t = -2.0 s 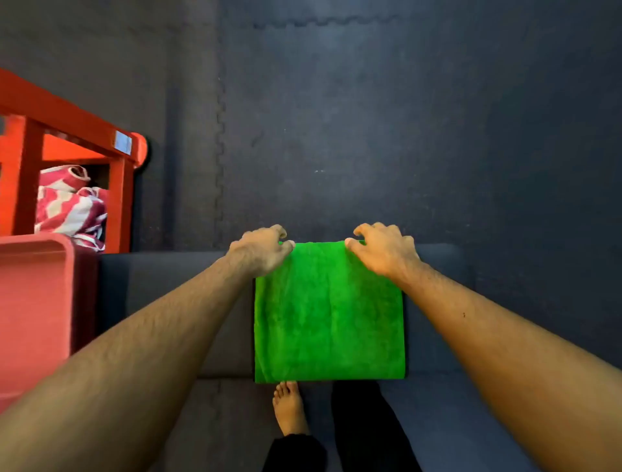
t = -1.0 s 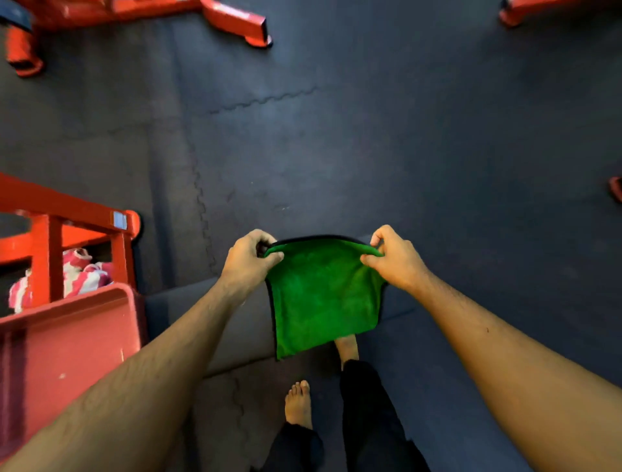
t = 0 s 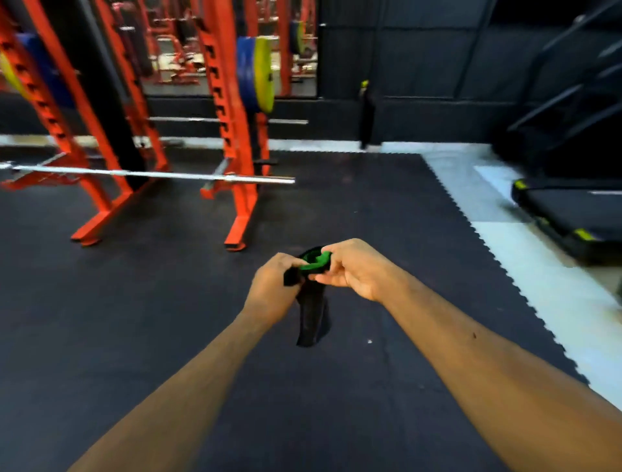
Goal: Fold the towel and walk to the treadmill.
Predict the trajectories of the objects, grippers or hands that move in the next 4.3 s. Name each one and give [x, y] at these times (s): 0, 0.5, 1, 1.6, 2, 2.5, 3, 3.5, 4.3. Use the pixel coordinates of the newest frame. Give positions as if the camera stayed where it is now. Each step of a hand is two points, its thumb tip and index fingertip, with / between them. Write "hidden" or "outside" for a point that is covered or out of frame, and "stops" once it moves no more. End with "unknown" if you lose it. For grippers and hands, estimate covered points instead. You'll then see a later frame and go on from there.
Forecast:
green and gray towel: [311, 292] [466, 265] [534, 167] [574, 131] [602, 116] [616, 108] outside outside outside
left hand: [302, 287]/[307, 269] [456, 209]/[470, 203] [526, 152]/[531, 144] [579, 103]/[580, 97] [595, 106]/[592, 113] outside outside outside outside
right hand: [332, 272]/[318, 261] [495, 221]/[503, 211] [544, 147]/[553, 137] [604, 110]/[595, 112] [606, 98]/[608, 95] outside outside outside outside

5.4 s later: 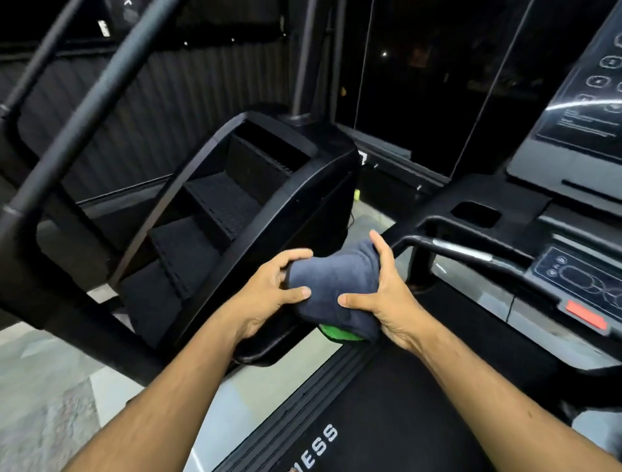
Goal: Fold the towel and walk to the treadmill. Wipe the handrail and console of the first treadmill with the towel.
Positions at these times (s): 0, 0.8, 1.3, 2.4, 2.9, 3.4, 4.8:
green and gray towel: [332, 287] [256, 287] [271, 315] [273, 298] [267, 320] [302, 278] [320, 269]
left hand: [310, 297]/[311, 255] [235, 313]/[230, 291] [248, 348]/[238, 333] [248, 345]/[236, 332] [244, 348]/[236, 336] [262, 338]/[250, 323] [306, 300]/[295, 290]
right hand: [339, 303]/[356, 240] [282, 287]/[264, 276] [272, 346]/[248, 324] [270, 306]/[265, 301] [265, 352]/[252, 335] [291, 294]/[290, 285] [332, 278]/[320, 272]

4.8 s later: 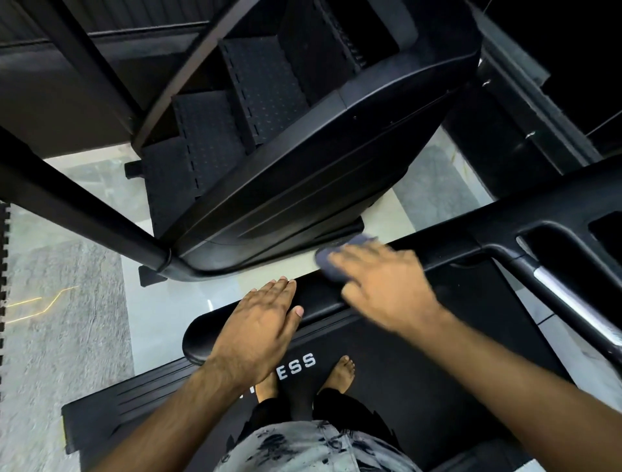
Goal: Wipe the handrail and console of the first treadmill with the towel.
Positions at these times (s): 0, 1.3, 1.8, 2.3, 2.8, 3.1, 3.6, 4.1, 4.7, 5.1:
green and gray towel: [340, 257] [437, 215] [406, 233] [492, 204] [483, 200] [470, 205] [496, 202] [568, 169] [588, 167] [597, 170]
left hand: [301, 304]/[294, 273] [371, 279]/[358, 251] [390, 270]/[377, 241] [412, 258]/[399, 229] [438, 248]/[423, 220] [455, 242]/[438, 215] [474, 234]/[457, 208] [514, 223]/[477, 205] [523, 214]/[499, 194] [534, 212]/[512, 190]
right hand: [351, 281]/[340, 255] [424, 240]/[414, 222] [415, 267]/[397, 244] [449, 237]/[439, 214] [486, 214]/[469, 197] [494, 214]/[477, 196] [493, 224]/[476, 199] [539, 192]/[527, 176] [560, 191]/[549, 172] [553, 201]/[538, 178]

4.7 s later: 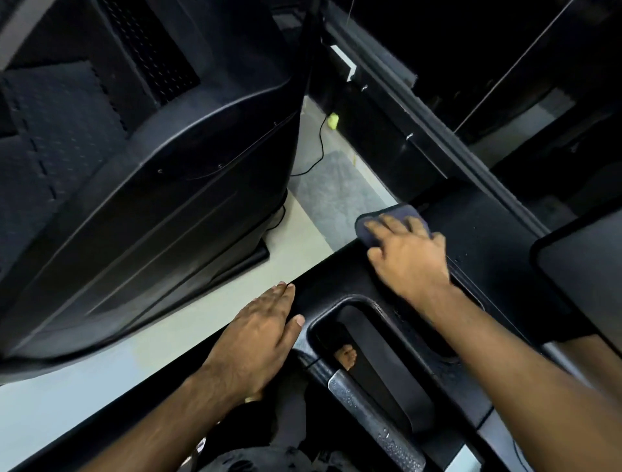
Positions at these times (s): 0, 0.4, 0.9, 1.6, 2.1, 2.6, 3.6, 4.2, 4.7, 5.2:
green and gray towel: [389, 223] [396, 226] [405, 219] [411, 216] [446, 196] [424, 216] [518, 208] [510, 227] [504, 266] [472, 212]
left hand: [306, 311]/[296, 273] [323, 302]/[311, 264] [337, 288]/[328, 251] [358, 272]/[346, 239] [372, 263]/[361, 231] [387, 255]/[376, 223] [416, 240]/[409, 212] [417, 247]/[418, 217] [415, 254]/[422, 224] [425, 248]/[432, 220]
right hand: [365, 256]/[358, 228] [358, 269]/[346, 238] [397, 248]/[384, 216] [383, 246]/[375, 224] [415, 210]/[415, 193] [421, 220]/[421, 196] [471, 201]/[488, 186] [458, 238]/[476, 217] [497, 280]/[501, 265] [471, 223]/[478, 203]

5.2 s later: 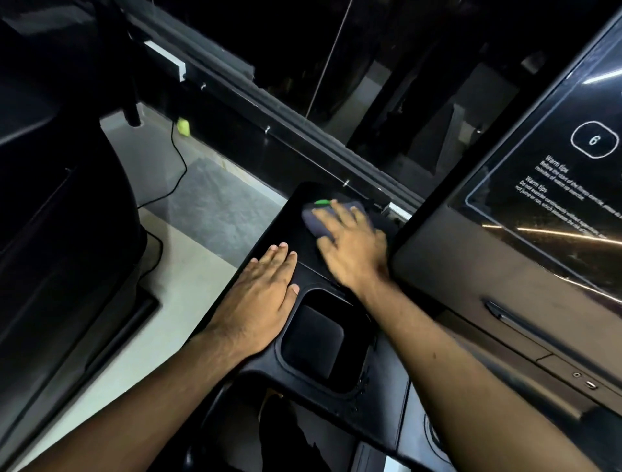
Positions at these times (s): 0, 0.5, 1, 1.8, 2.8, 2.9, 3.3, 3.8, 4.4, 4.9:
green and gray towel: [330, 218] [369, 268] [387, 325] [364, 401] [286, 356] [287, 355] [391, 379] [332, 295] [304, 307] [317, 330]
left hand: [295, 279]/[293, 244] [293, 297]/[292, 258] [283, 336]/[278, 289] [246, 386]/[245, 334] [222, 408]/[220, 350] [221, 408]/[219, 349] [231, 402]/[234, 345] [248, 336]/[251, 293] [257, 332]/[264, 293] [260, 335]/[266, 294]
right hand: [332, 231]/[332, 206] [368, 297]/[373, 276] [364, 348]/[379, 301] [321, 428]/[339, 360] [259, 398]/[259, 324] [260, 403]/[256, 323] [399, 421]/[373, 353] [333, 332]/[356, 290] [302, 343]/[299, 310] [340, 352]/[325, 347]

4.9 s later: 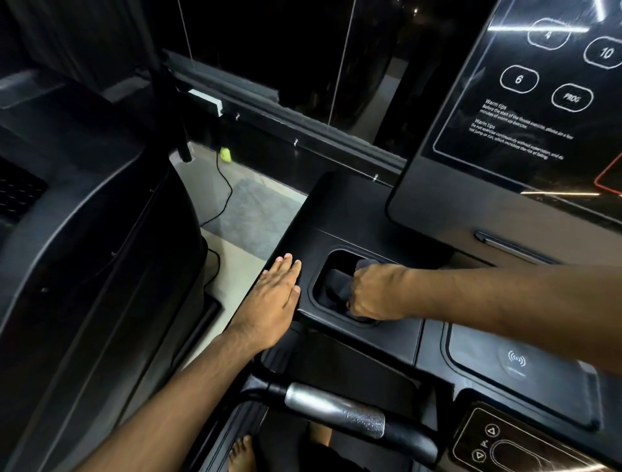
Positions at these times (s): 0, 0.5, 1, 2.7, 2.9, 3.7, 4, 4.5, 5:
green and gray towel: [344, 285] [341, 256] [367, 264] hidden [364, 305] [324, 319] [282, 317] [302, 308] [311, 313]
left hand: [295, 283]/[297, 255] [295, 285]/[297, 255] [294, 287]/[297, 256] [292, 294]/[296, 261] [292, 294]/[296, 260] [241, 351]/[248, 315] [230, 382]/[223, 340] [243, 377]/[232, 337] [248, 377]/[237, 338]
right hand: [365, 300]/[353, 299] [355, 289]/[329, 292] [351, 302]/[355, 293] unknown

